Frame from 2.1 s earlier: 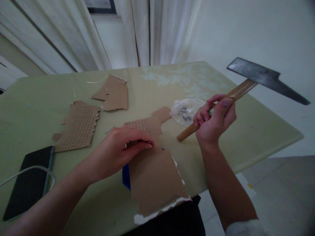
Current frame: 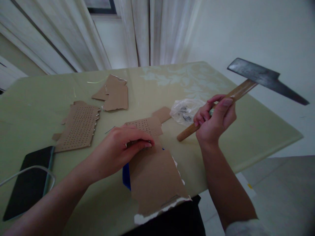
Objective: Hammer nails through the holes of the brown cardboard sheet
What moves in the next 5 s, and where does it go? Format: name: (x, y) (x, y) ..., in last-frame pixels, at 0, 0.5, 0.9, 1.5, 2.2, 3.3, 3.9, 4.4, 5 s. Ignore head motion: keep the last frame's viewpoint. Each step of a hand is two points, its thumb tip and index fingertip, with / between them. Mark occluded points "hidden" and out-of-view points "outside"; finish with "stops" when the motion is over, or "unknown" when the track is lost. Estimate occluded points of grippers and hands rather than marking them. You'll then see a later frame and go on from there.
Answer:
hammer with wooden handle: (238, 93) (222, 96) (186, 147) (181, 142) (178, 148) (176, 151) (181, 147) (177, 151) (210, 120)
small steel nail: (150, 142) (152, 143) (157, 143) (157, 140) (155, 143) hidden hidden hidden hidden
left hand: (148, 141)/(153, 145) (151, 144)/(154, 145) (154, 144)/(158, 145) (155, 142)/(158, 146) (153, 144)/(156, 148) (163, 159)/(157, 139) (163, 159)/(159, 138) (163, 159)/(158, 137) (157, 145)/(153, 127)
right hand: (232, 95)/(212, 104) (218, 96)/(202, 108) (182, 154)/(189, 166) (179, 149)/(190, 167) (177, 153)/(189, 171) (175, 157)/(186, 171) (177, 152)/(184, 166) (173, 157)/(182, 169) (206, 120)/(200, 128)

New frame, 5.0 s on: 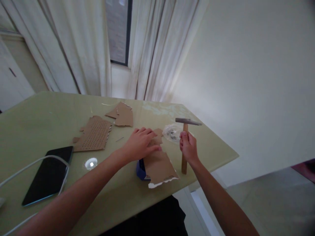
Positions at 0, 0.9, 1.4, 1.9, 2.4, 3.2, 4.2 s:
hammer with wooden handle: (186, 132) (170, 117) (184, 117) (185, 118) (188, 118) (186, 118) (175, 142)
small steel nail: (120, 139) (143, 122) (161, 136) (162, 142) (162, 142) (161, 144) (161, 146)
left hand: (159, 146)/(155, 137) (137, 126)/(138, 123) (158, 142)/(157, 143) (158, 146)/(157, 148) (159, 147)/(158, 148) (157, 149)/(157, 150) (157, 149)/(158, 150)
right hand: (183, 131)/(181, 138) (171, 117)/(167, 123) (185, 117)/(178, 123) (187, 116)/(179, 123) (189, 117)/(181, 123) (187, 118)/(179, 125) (176, 144)/(178, 155)

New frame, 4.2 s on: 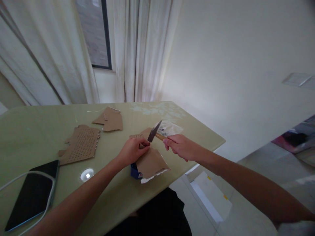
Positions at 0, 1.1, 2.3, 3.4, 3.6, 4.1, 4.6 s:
hammer with wooden handle: (162, 138) (164, 138) (164, 141) (164, 142) (166, 141) (166, 142) (163, 146)
left hand: (147, 147)/(149, 148) (149, 147)/(149, 150) (149, 148)/(148, 152) (149, 149)/(149, 150) (149, 149)/(149, 150) (150, 148)/(149, 150) (154, 154)/(152, 143)
right hand: (163, 139)/(167, 149) (164, 140)/(169, 149) (164, 142)/(169, 153) (163, 142)/(171, 153) (164, 142)/(171, 153) (164, 144)/(170, 155) (161, 147)/(168, 157)

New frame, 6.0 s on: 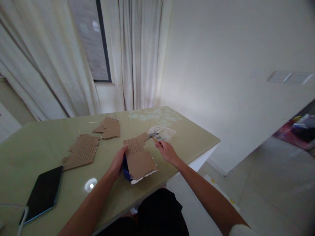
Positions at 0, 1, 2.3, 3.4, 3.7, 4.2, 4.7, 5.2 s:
brown perforated cardboard sheet with torn white edge: hidden (125, 152) (130, 142) (127, 144) (128, 145) (130, 139) (129, 143) (130, 144)
small steel nail: hidden hidden (118, 143) (119, 144) (119, 142) (103, 152) hidden hidden
right hand: (156, 142)/(156, 147) (143, 137)/(144, 139) (129, 136)/(128, 136) (126, 139)/(126, 141) (126, 140)/(126, 141) (131, 133)/(131, 136) (129, 137)/(128, 139) (129, 138)/(127, 140)

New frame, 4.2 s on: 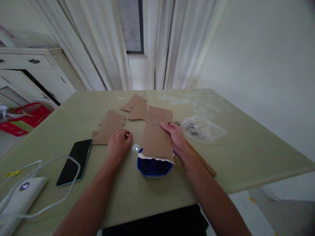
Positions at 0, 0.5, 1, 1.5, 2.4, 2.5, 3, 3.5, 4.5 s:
brown perforated cardboard sheet with torn white edge: (158, 131) (157, 139) (157, 140) (154, 141) (155, 136) (156, 134) (157, 134) (154, 142) (151, 141)
small steel nail: hidden hidden (144, 134) (141, 135) (126, 128) (124, 128) (130, 131) hidden hidden
left hand: (130, 134)/(130, 136) (138, 132)/(139, 129) (142, 136)/(142, 136) (140, 136)/(141, 136) (125, 127)/(126, 127) (125, 129)/(125, 131) (130, 131)/(131, 131) (140, 136)/(142, 139) (129, 131)/(133, 130)
right hand: (160, 123)/(160, 126) (157, 129)/(155, 129) (157, 131)/(154, 130) (153, 133)/(153, 131) (156, 128)/(156, 128) (158, 126)/(157, 126) (158, 127)/(157, 126) (155, 133)/(153, 131) (151, 133)/(151, 133)

